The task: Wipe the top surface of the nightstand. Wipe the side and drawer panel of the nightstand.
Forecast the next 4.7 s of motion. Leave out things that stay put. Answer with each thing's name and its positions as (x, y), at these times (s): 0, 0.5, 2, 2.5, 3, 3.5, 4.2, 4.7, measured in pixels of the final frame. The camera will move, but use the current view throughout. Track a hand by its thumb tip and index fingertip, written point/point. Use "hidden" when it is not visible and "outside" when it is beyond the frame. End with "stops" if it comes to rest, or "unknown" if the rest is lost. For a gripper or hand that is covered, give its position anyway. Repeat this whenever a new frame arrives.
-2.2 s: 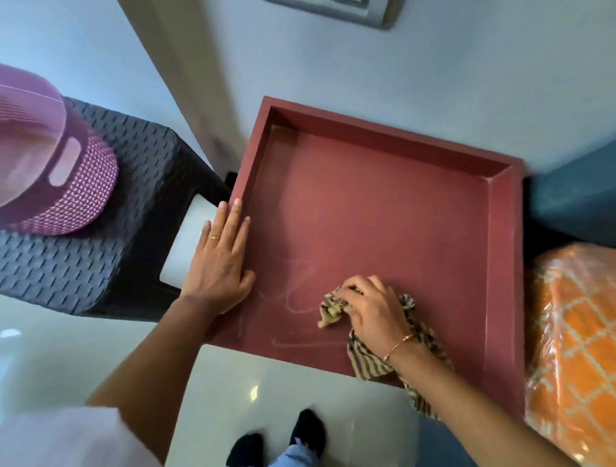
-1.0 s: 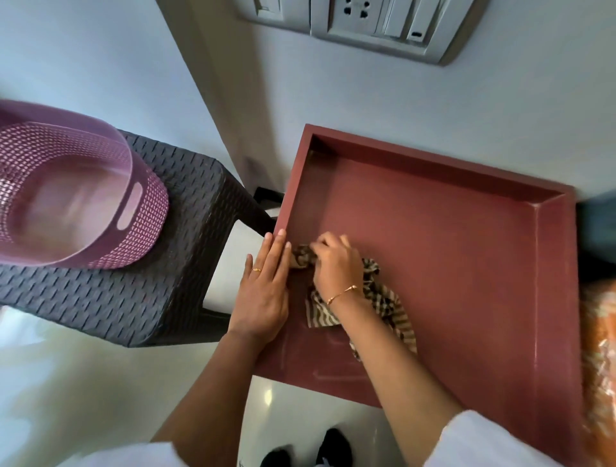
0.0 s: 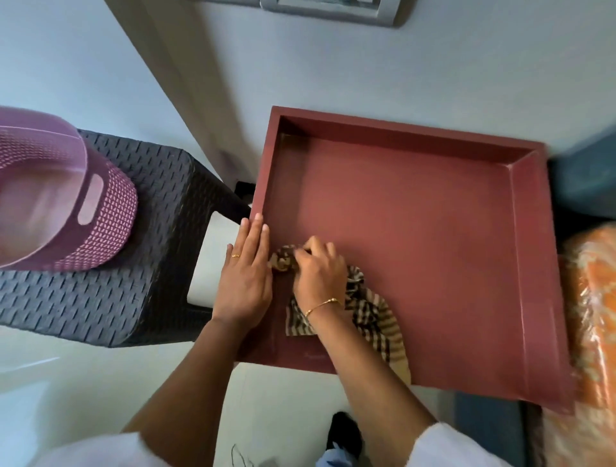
beige and black striped cloth: (350, 304) (339, 319) (304, 342) (325, 363) (319, 373) (396, 380) (498, 401) (459, 401)
left hand: (264, 261)/(262, 225) (258, 253)/(260, 217) (257, 329)/(262, 292) (267, 336)/(267, 321) (274, 331)/(284, 309) (330, 337)/(345, 313) (449, 401)/(474, 381) (485, 403)/(497, 375)
right hand: (301, 274)/(294, 268) (294, 284)/(287, 277) (271, 329)/(267, 316) (299, 347)/(289, 332) (290, 356)/(282, 339) (379, 349)/(370, 331) (573, 437)/(601, 437) (509, 403)/(513, 396)

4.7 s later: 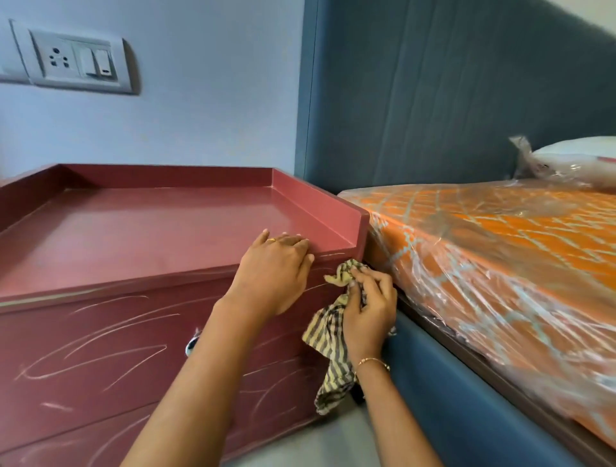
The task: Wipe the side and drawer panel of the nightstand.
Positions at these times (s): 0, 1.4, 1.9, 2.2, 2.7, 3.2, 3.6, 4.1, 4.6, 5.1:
beige and black striped cloth: (339, 329) (326, 335) (326, 312) (300, 335) (287, 340) (246, 356) (279, 332) (234, 344) (249, 342) (195, 367)
left hand: (312, 246)/(311, 231) (328, 275)/(315, 228) (300, 279)/(294, 231) (302, 283)/(295, 234) (279, 282)/(288, 236) (211, 313)/(215, 237) (216, 316)/(215, 242) (173, 318)/(179, 238) (109, 337)/(120, 239) outside
right hand: (359, 276)/(354, 265) (354, 290)/(354, 282) (362, 252)/(368, 242) (325, 264)/(326, 254) (307, 271)/(305, 261) (273, 279)/(274, 268) (296, 266)/(298, 260) (262, 269)/(263, 265) (258, 268)/(262, 267) (218, 277)/(223, 277)

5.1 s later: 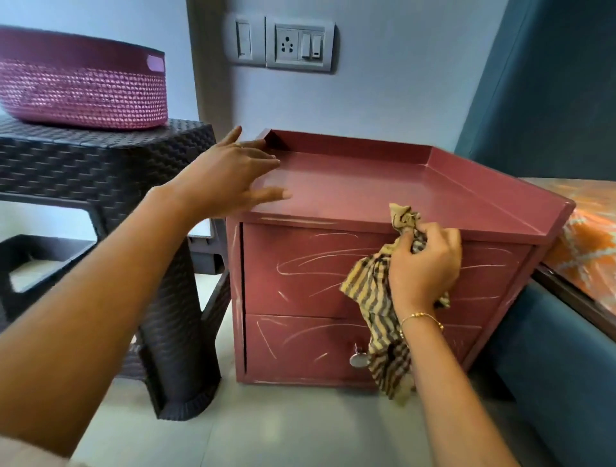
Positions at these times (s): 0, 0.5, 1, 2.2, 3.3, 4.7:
beige and black striped cloth: (382, 299) (354, 292) (297, 284) (224, 297) (218, 324) (249, 404)
left hand: (291, 197)/(283, 160) (245, 190)/(260, 175) (246, 176)/(259, 164) (222, 177)/(237, 153) (229, 189)/(232, 159) (239, 202)/(231, 163)
right hand: (413, 234)/(415, 235) (374, 233)/(379, 233) (331, 231)/(334, 230) (234, 221)/(238, 209) (236, 266)/(235, 262) (246, 364)/(242, 358)

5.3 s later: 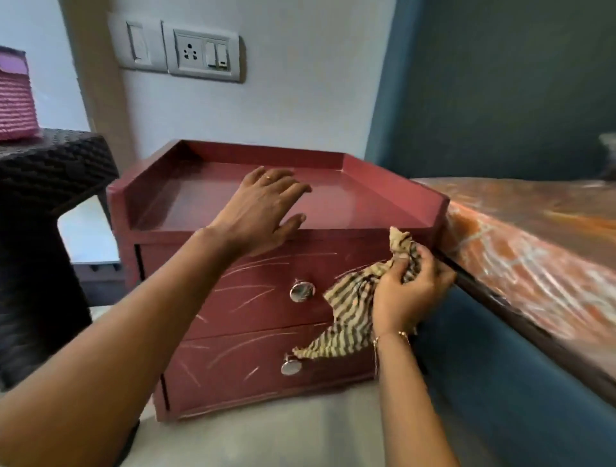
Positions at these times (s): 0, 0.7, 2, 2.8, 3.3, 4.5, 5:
beige and black striped cloth: (360, 300) (394, 327) (389, 349) (376, 389) (369, 302) (361, 311) (343, 316)
left hand: (313, 214)/(311, 184) (398, 239)/(386, 227) (400, 244)/(391, 222) (399, 246)/(390, 225) (364, 229)/(357, 204) (358, 219)/(354, 201) (356, 220)/(355, 202)
right hand: (415, 256)/(423, 246) (421, 284)/(422, 289) (422, 297)/(424, 298) (402, 336)/(403, 337) (406, 255)/(407, 256) (382, 254)/(379, 259) (371, 255)/(372, 260)

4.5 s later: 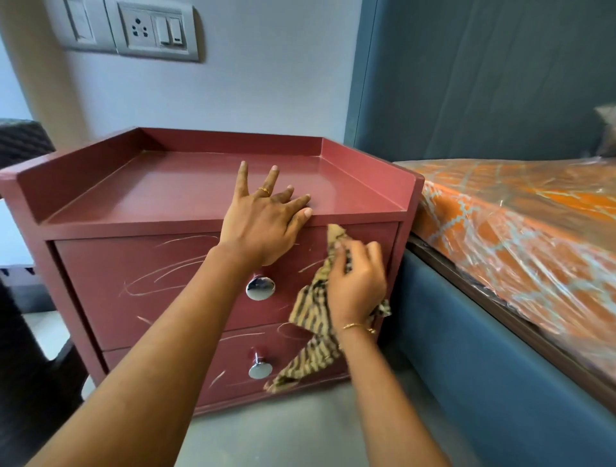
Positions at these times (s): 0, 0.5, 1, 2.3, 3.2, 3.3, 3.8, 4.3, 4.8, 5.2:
beige and black striped cloth: (321, 308) (300, 314) (292, 325) (326, 322) (341, 329) (349, 314) (340, 329) (318, 338) (292, 350) (302, 348)
left hand: (311, 204)/(310, 184) (309, 206)/(312, 186) (309, 205)/(312, 186) (313, 203)/(310, 186) (308, 208)/(294, 208) (309, 209)/(294, 212) (314, 227)/(308, 198) (276, 287)/(298, 250) (273, 287)/(299, 248) (313, 316)/(320, 277)
right hand: (343, 243)/(341, 249) (331, 245)/(332, 251) (303, 256)/(306, 262) (352, 263)/(353, 266) (386, 272)/(385, 270) (389, 264)/(389, 263) (377, 276)/(378, 276) (349, 293)/(348, 293) (332, 301)/(332, 302) (347, 286)/(349, 284)

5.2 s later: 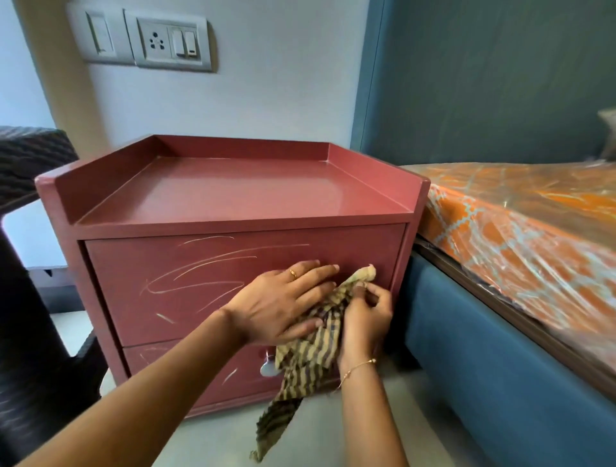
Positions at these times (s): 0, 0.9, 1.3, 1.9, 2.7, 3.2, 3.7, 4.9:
beige and black striped cloth: (314, 345) (360, 268) (363, 292) (338, 300) (300, 312) (307, 276) (311, 271) (306, 317)
left hand: (326, 313)/(332, 276) (293, 280)/(297, 268) (269, 279)/(277, 270) (255, 278)/(267, 273) (246, 261)/(263, 278) (245, 269)/(260, 274) (241, 276)/(257, 286) (246, 278)/(254, 285)
right hand: (357, 285)/(359, 283) (370, 241)/(376, 242) (384, 246)/(391, 252) unknown

